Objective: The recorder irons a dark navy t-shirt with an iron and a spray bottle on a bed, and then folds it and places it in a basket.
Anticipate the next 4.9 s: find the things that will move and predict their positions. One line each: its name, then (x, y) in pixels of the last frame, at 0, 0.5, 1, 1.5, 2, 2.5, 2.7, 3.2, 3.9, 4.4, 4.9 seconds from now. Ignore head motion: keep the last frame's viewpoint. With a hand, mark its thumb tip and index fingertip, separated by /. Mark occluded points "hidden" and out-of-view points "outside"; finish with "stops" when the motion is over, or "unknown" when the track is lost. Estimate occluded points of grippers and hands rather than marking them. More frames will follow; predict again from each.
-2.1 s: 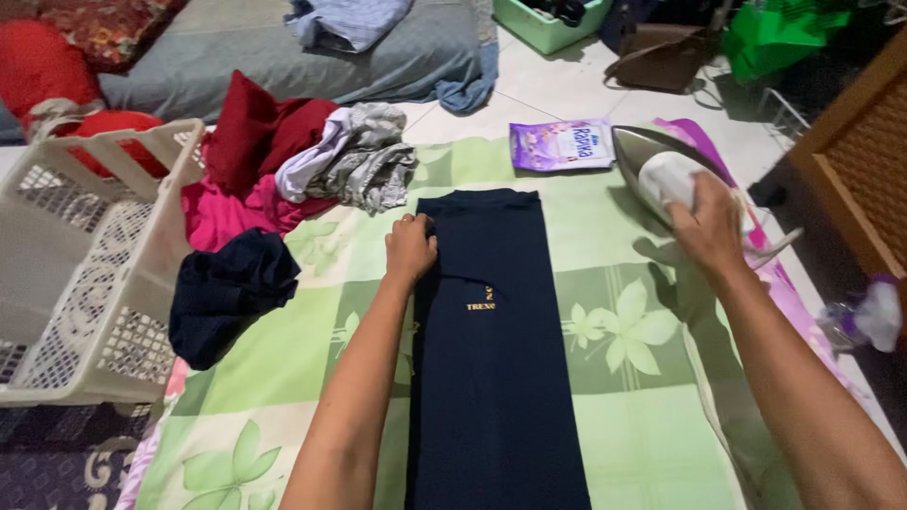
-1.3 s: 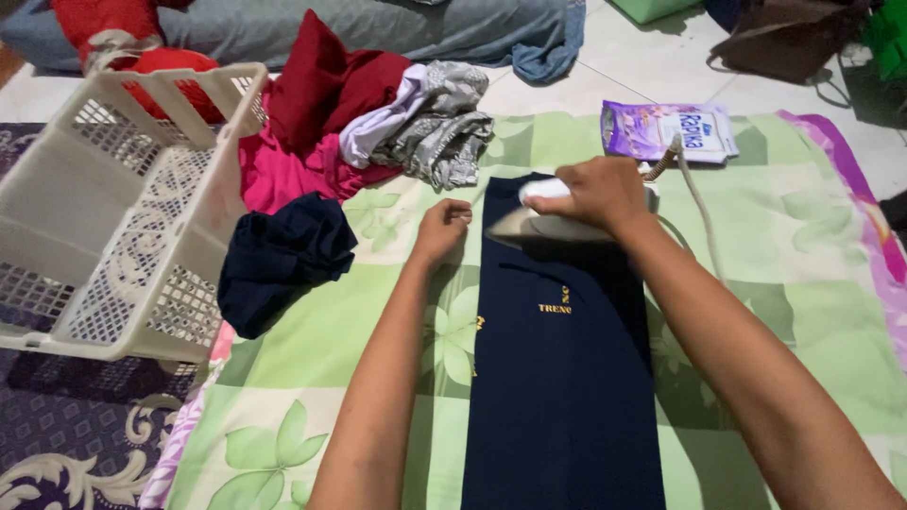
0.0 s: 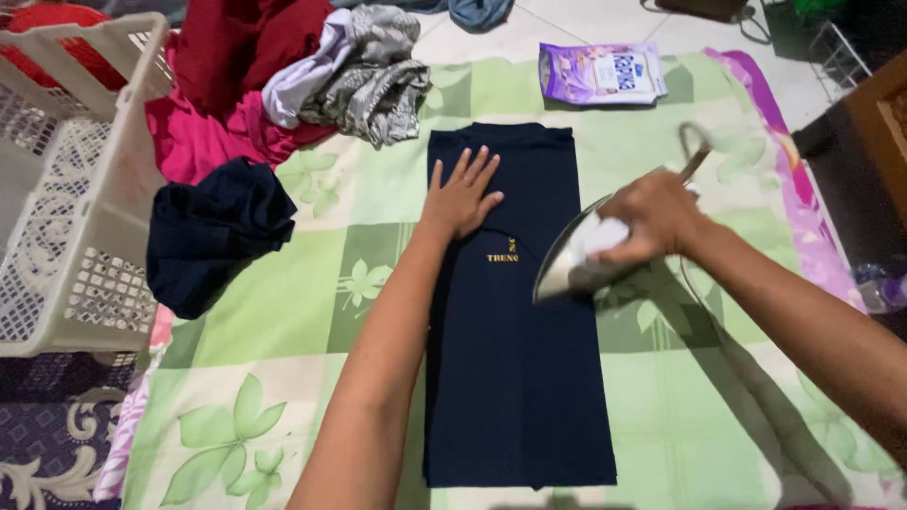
white clothes iron: (595, 255) (582, 283) (606, 411) (611, 432) (637, 432) (716, 232) (734, 255) (746, 289) stops
left hand: (501, 193)/(496, 156) (503, 205)/(496, 171) (529, 249)/(525, 209) (522, 257)/(518, 215) (515, 267)/(516, 222) (554, 299)/(555, 281) (550, 302)/(550, 287) (559, 255)/(560, 239) (590, 241)/(593, 208) (583, 248)/(583, 211) (515, 279)/(517, 257)
right hand: (595, 257)/(608, 227) (570, 289)/(604, 261) (601, 436)/(619, 383) (594, 446)/(633, 406) (619, 442)/(649, 396) (816, 221)/(779, 253) (820, 273)/(771, 294) (706, 353)/(692, 344) (603, 407)/(627, 438) (589, 461)/(628, 489) (555, 462)/(567, 450)

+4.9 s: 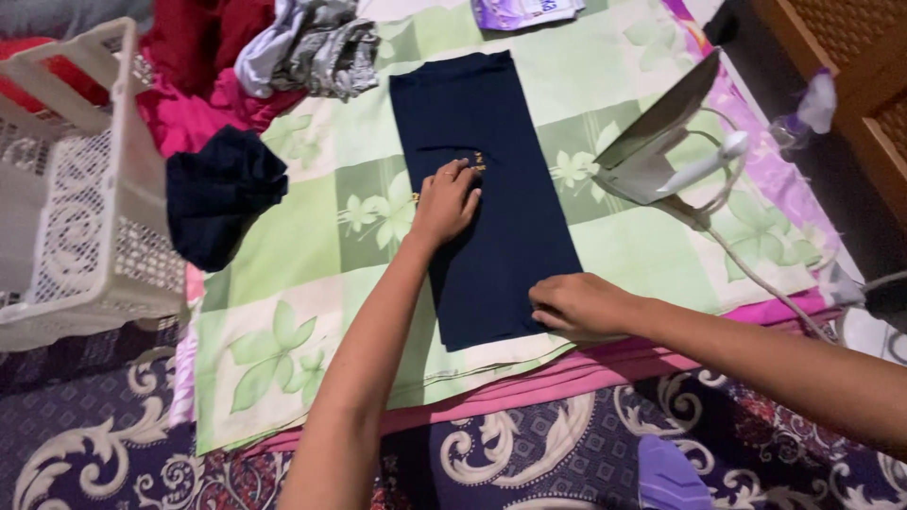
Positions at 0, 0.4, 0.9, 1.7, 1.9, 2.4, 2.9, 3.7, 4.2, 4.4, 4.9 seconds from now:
white clothes iron: (669, 144) (669, 144) (669, 144) (669, 144) (660, 143) (550, 297) (559, 286) (536, 128) (517, 103) (496, 102) (464, 136)
left hand: (477, 191)/(475, 173) (472, 196)/(471, 181) (473, 194)/(472, 177) (472, 189)/(469, 173) (465, 188)/(465, 171) (440, 171)/(445, 158) (443, 166)/(447, 151) (461, 145)/(433, 128) (461, 143)/(423, 116) (437, 136)/(404, 120) (333, 125)/(328, 119)
right hand: (537, 324)/(546, 312) (542, 321)/(538, 308) (529, 328)/(536, 323) (670, 204)/(709, 191) (668, 166)/(682, 162) (578, 293)/(564, 270) (589, 282)/(576, 251) (527, 98)/(551, 92) (508, 87)/(520, 70) (498, 84)/(505, 71) (465, 122)/(466, 115)

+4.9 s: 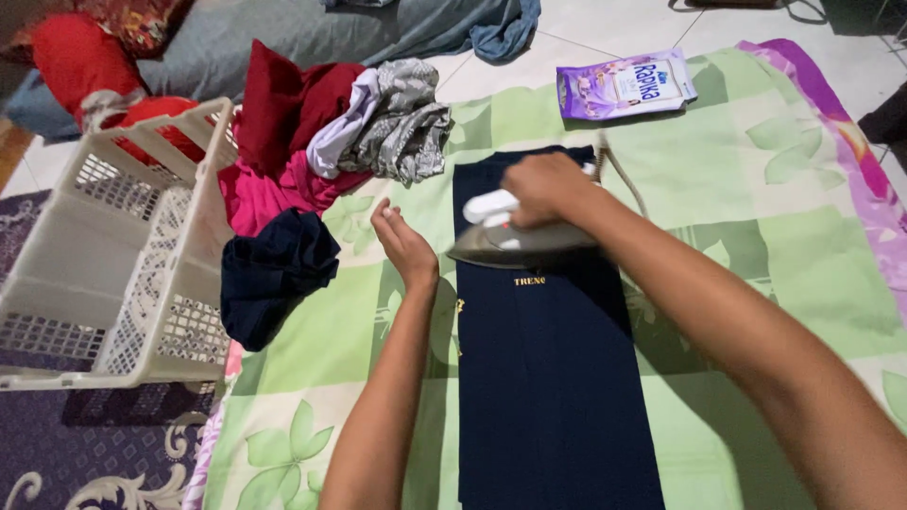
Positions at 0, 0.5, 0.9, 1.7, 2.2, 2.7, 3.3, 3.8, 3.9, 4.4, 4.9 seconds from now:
white clothes iron: (522, 231) (746, 89) (715, 109) (716, 116) stops
navy t-shirt with gold print: (550, 326) (550, 326) (550, 326) (550, 326) (550, 326) (539, 247) (529, 205) (521, 305) (518, 326) (527, 328) (518, 311)
left hand: (388, 211)/(388, 200) (560, 209)/(553, 183) (562, 217)/(542, 184) (452, 352)/(471, 313) (454, 432)/(501, 451) (473, 210)/(485, 219) (474, 147)/(483, 150) (449, 378)/(471, 385) (443, 455)/(472, 463) (455, 439)/(494, 409) (474, 395)/(479, 395)
right hand: (524, 218)/(528, 208) (773, 98)/(804, 94) (708, 144)/(724, 146) (645, 391)/(611, 362) (621, 462)/(576, 439) (617, 191)/(616, 209) (586, 141)/(574, 142) (627, 435)/(617, 416) outside/(603, 503) outside/(514, 448) (621, 449)/(596, 428)

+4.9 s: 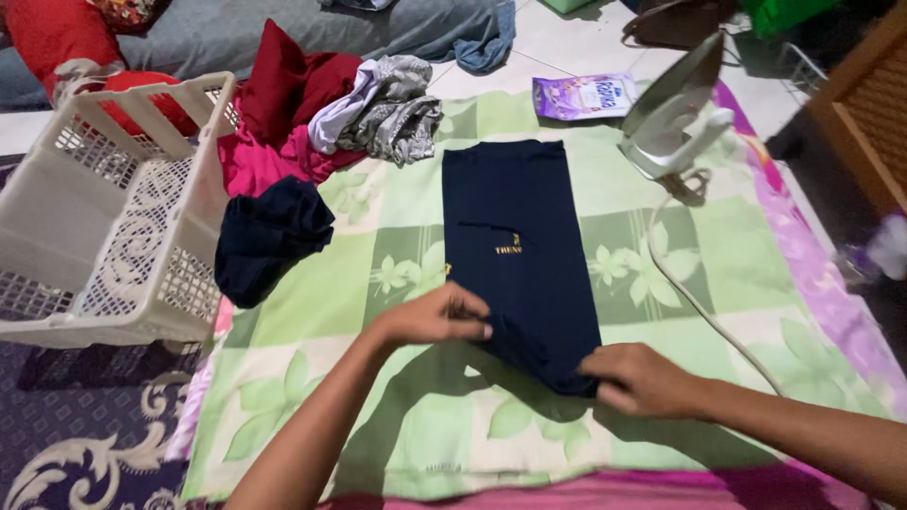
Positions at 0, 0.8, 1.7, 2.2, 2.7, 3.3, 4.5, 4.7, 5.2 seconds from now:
white clothes iron: (676, 116) (676, 116) (676, 116) (676, 116) (676, 116) (651, 126) (510, 182) (508, 179) (525, 155)
navy t-shirt with gold print: (517, 269) (511, 208) stops
left hand: (481, 339)/(485, 341) (458, 159)/(439, 144) (501, 211)/(487, 178) (509, 236)/(500, 201) (493, 227)/(490, 191) (450, 183)/(460, 162) (448, 165)/(454, 151) (443, 169)/(449, 153) (425, 153)/(433, 140)
right hand: (606, 388)/(584, 373) (546, 141)/(566, 105) (507, 210)/(509, 175) (514, 218)/(520, 180) (552, 199)/(575, 176) (672, 135)/(679, 127) (525, 168)/(525, 155) (524, 166)/(525, 149) (533, 143)/(538, 129)

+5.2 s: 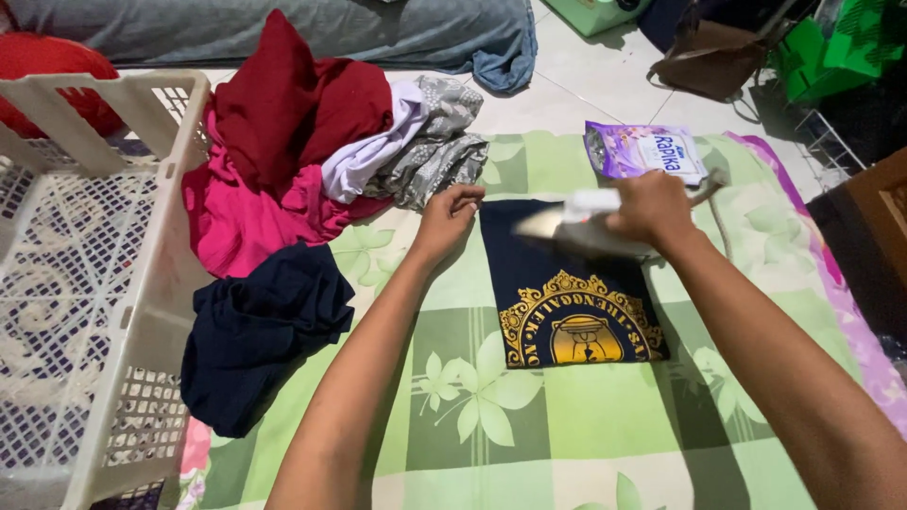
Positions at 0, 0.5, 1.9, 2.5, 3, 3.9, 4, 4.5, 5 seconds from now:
white clothes iron: (595, 227) (527, 244) (602, 347) (644, 314) (643, 233) (558, 231) (583, 211) (789, 229) (790, 236)
left hand: (472, 208)/(482, 192) (473, 179)/(483, 170) (538, 242)/(544, 228) (538, 219)/(534, 180) (503, 188)/(505, 186) (446, 153)/(471, 151) (457, 157)/(481, 157) (591, 238)/(598, 235) (628, 298)/(654, 290)
right hand: (608, 214)/(612, 198) (539, 233)/(547, 211) (630, 348)/(619, 319) (682, 312)/(673, 285) (659, 214)/(673, 201) (560, 225)/(577, 203) (579, 194)/(598, 184) (806, 249)/(820, 258) (781, 265)/(839, 257)

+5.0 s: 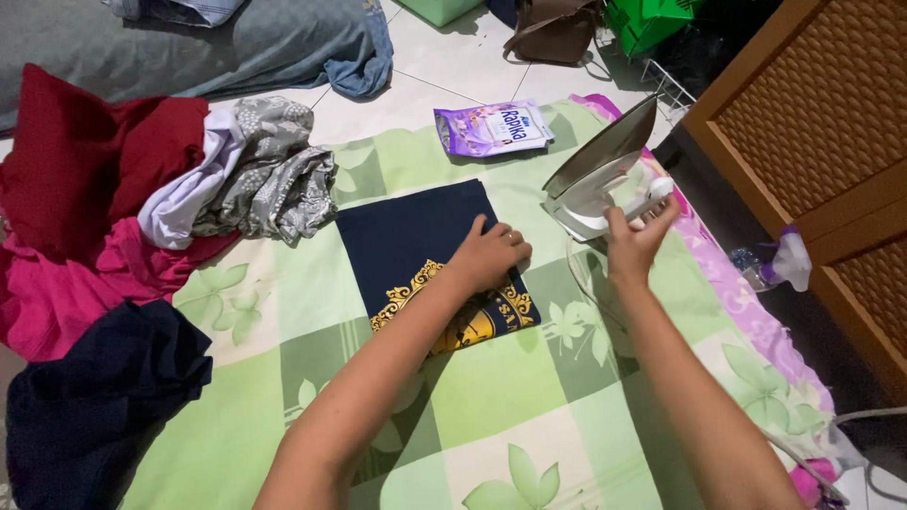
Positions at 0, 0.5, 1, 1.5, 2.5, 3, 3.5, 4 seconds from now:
white clothes iron: (607, 181) (601, 182) (601, 182) (601, 182) (601, 182) (601, 182) (505, 231) (529, 210)
navy t-shirt with gold print: (437, 269) (436, 274) (485, 199) (446, 267) stops
left hand: (500, 271)/(522, 257) (482, 195)/(476, 198) (393, 137)/(402, 130) (362, 218)/(359, 206) (427, 234)/(417, 194) (467, 286)/(464, 249) (437, 252)/(411, 211) (422, 242)/(394, 199)
right hand: (614, 209)/(658, 190) (501, 291)/(514, 298) (456, 261)/(447, 247) (443, 375)/(437, 351) (449, 219)/(460, 176) (591, 233)/(632, 219) (506, 206)/(528, 198) (530, 191)/(546, 181)

